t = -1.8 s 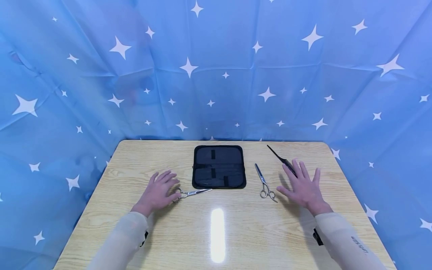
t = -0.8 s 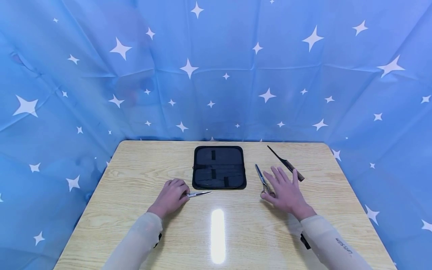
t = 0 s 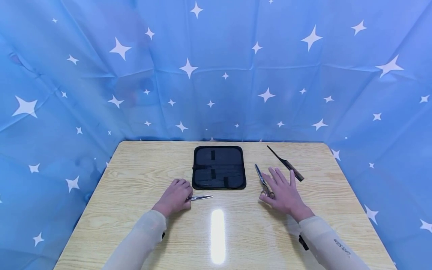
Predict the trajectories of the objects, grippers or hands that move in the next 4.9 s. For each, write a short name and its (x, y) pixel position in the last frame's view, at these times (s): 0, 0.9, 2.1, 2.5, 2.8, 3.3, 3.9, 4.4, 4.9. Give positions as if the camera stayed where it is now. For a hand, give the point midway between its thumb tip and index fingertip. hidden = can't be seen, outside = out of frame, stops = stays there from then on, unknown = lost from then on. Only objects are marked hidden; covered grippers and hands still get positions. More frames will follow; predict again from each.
silver straight-blade scissors: (192, 199) (194, 197) (209, 191) (216, 187) (222, 185) (227, 186) (228, 187) (231, 184) (243, 179)
left hand: (193, 201) (195, 200) (210, 192) (217, 189) (223, 188) (229, 188) (230, 189) (231, 188) (213, 183)
right hand: (267, 185) (260, 189) (246, 194) (238, 194) (232, 192) (231, 190) (233, 190) (237, 186) (248, 178)

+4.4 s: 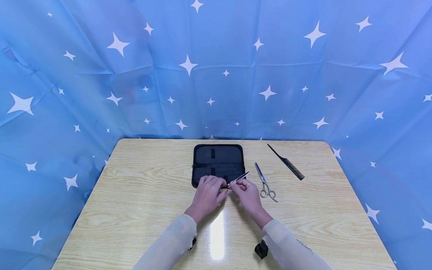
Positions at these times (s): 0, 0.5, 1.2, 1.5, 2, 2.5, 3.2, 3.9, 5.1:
silver straight-blade scissors: (231, 183) (243, 178) (242, 178) (238, 178) (234, 179) (232, 180) (231, 181) (230, 179) (220, 178)
left hand: (231, 187) (213, 182) (216, 182) (223, 182) (229, 186) (231, 188) (233, 193) (235, 187) (226, 178)
right hand: (237, 185) (248, 177) (247, 177) (243, 177) (239, 179) (238, 179) (236, 180) (235, 179) (235, 187)

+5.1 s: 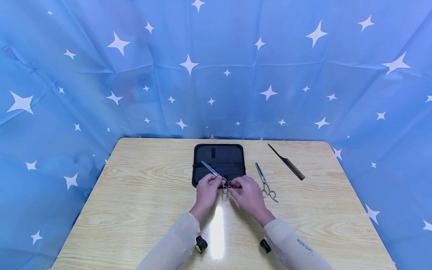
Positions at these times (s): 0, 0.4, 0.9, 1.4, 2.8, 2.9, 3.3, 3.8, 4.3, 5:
silver straight-blade scissors: (221, 178) (224, 179) (227, 179) (245, 176) (247, 181) (247, 181) (238, 182) (232, 181) (229, 182) (224, 182)
left hand: (227, 178) (229, 179) (232, 181) (213, 177) (205, 178) stops
right hand: (236, 187) (236, 187) (240, 186) (260, 185) (267, 185) (265, 184) (260, 185) (253, 183) (251, 183) (244, 182)

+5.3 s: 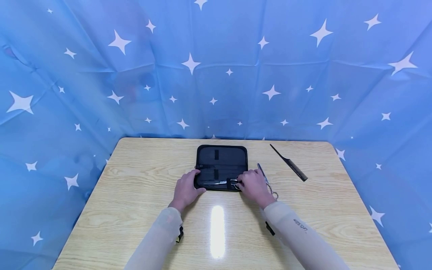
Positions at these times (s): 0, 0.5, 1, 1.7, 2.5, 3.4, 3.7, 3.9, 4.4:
silver thinning scissors: (266, 181) (266, 181) (266, 181) (266, 181) (274, 186) (273, 187) (274, 187) (274, 183) (274, 182)
right hand: (243, 183) (243, 183) (252, 179) (277, 177) (272, 184) (273, 187) (273, 185) (273, 182) (273, 177)

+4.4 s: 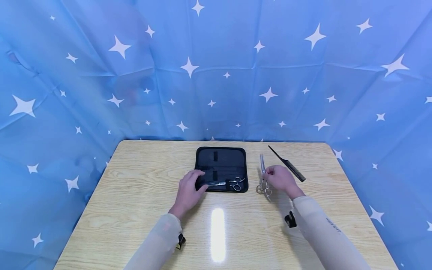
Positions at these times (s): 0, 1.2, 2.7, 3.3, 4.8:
silver thinning scissors: (263, 175) (238, 174) (231, 177) (222, 177) (193, 180)
left hand: (211, 180) (232, 184) (233, 188) (224, 186) (190, 189)
right hand: (271, 178) (245, 175) (238, 179) (248, 178) (248, 179)

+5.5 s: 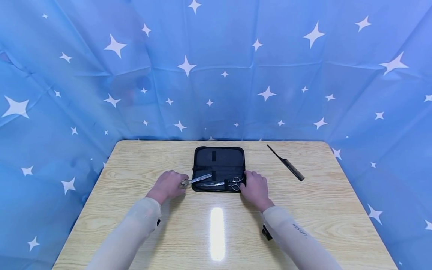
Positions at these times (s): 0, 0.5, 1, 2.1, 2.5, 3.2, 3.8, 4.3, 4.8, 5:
silver thinning scissors: (191, 181) (191, 181) (191, 180) (192, 179) (199, 182) (206, 180) (208, 179) stops
left hand: (191, 186) (192, 185) (192, 184) (195, 181) (197, 185) (201, 181) (204, 180) stops

